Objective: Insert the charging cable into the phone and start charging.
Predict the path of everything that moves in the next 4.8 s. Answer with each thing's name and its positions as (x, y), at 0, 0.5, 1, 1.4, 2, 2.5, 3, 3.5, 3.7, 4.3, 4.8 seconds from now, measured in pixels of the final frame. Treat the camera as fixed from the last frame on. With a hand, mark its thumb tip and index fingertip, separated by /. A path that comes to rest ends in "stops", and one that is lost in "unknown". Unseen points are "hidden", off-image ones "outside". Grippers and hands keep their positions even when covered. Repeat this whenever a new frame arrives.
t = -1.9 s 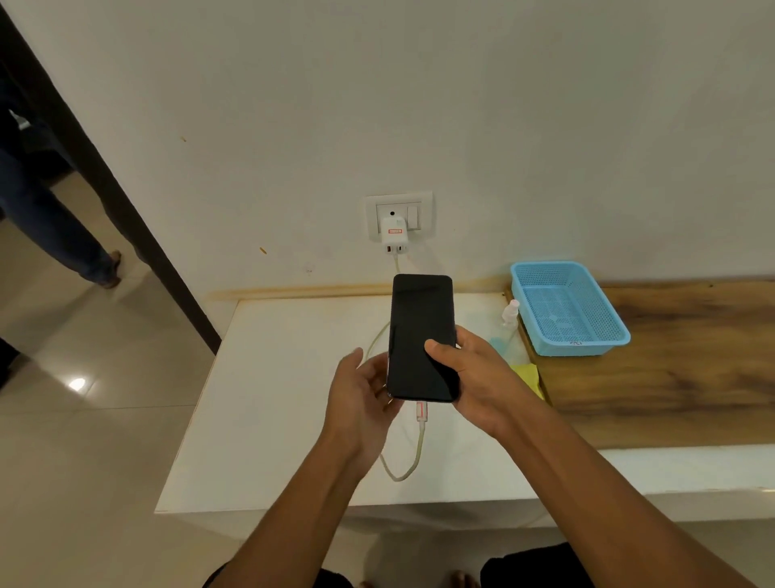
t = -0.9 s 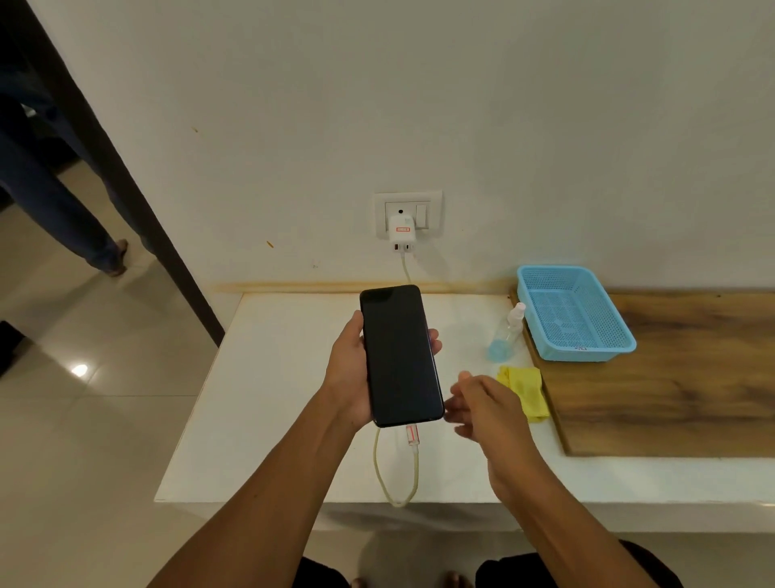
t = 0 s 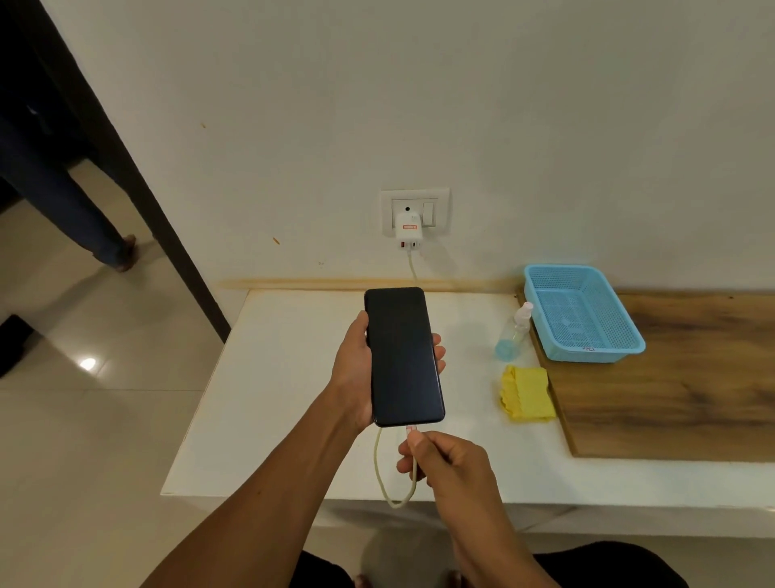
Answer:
black smartphone: (404, 356) (386, 353) (386, 350) (380, 356) (371, 357) (361, 349) (362, 349) (351, 355) (321, 361) (246, 378) (245, 395)
white charging cable: (378, 467) (364, 453) (362, 447) (360, 452) (376, 344) stops
left hand: (374, 312)/(428, 334) (351, 315)/(403, 322) (353, 307)/(402, 314) (349, 314)/(397, 320) (337, 312)/(387, 321) (327, 303)/(375, 310) (328, 302)/(377, 310) (318, 315)/(361, 328) (294, 323)/(324, 340) (207, 368)/(223, 366) (213, 381)/(226, 386)
right hand: (412, 420)/(399, 444) (458, 312)/(450, 329) (404, 247)/(421, 250) (404, 246)/(421, 246) (422, 240)/(433, 253) (431, 269)/(418, 238) (435, 258)/(434, 253) (390, 357)/(371, 364) (345, 369)/(325, 368) (262, 391)/(249, 390) (254, 406)/(255, 397)

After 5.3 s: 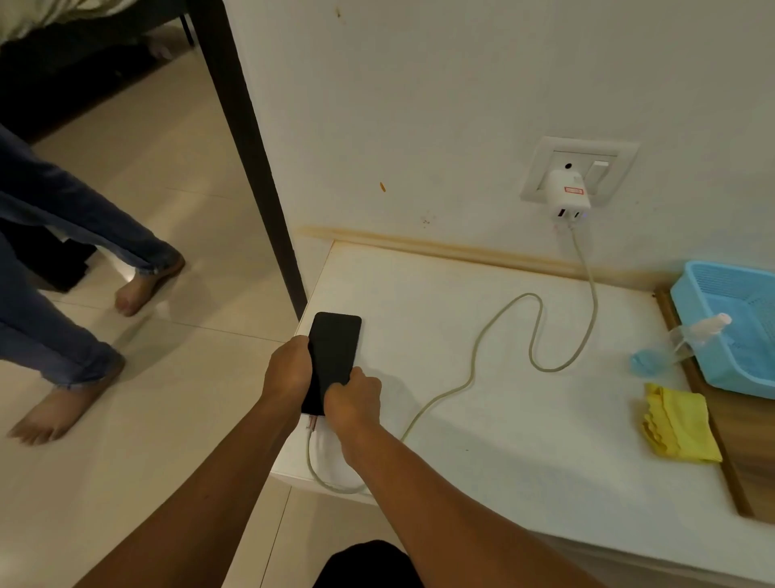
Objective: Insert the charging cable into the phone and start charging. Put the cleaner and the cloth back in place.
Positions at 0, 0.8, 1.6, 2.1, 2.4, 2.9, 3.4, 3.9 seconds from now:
small clear spray bottle: (676, 347) (676, 347) (676, 347) (676, 347) (676, 347) (676, 347) (685, 342) outside
left hand: (303, 342)/(320, 356) (300, 348)/(313, 366) (377, 353)/(389, 362) (503, 378)/(478, 365) (575, 393)/(556, 384) (649, 332)/(625, 335) (626, 340)/(618, 342) (631, 332)/(613, 331)
right hand: (334, 384)/(344, 374) (342, 395)/(349, 372) (466, 399)/(477, 364) (618, 419)/(618, 388) (701, 422)/(694, 395) (731, 373)/(737, 357) (680, 346)/(694, 337) outside

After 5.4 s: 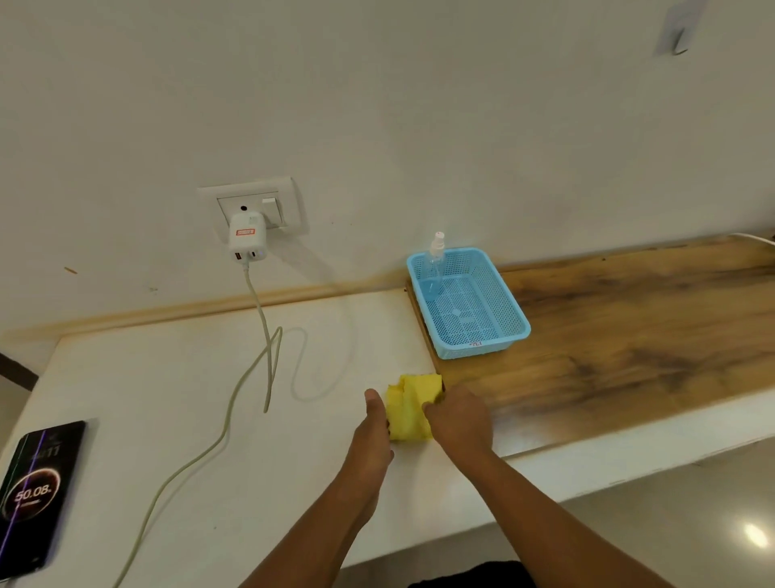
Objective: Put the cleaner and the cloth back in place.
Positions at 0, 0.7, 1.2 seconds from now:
yellow cloth: (413, 406) (446, 304) (460, 313)
left hand: (370, 390)/(381, 408) (350, 372)/(361, 381) (353, 372)/(363, 381)
right hand: (429, 402)/(439, 405) (461, 309)/(466, 296) (477, 312)/(476, 311)

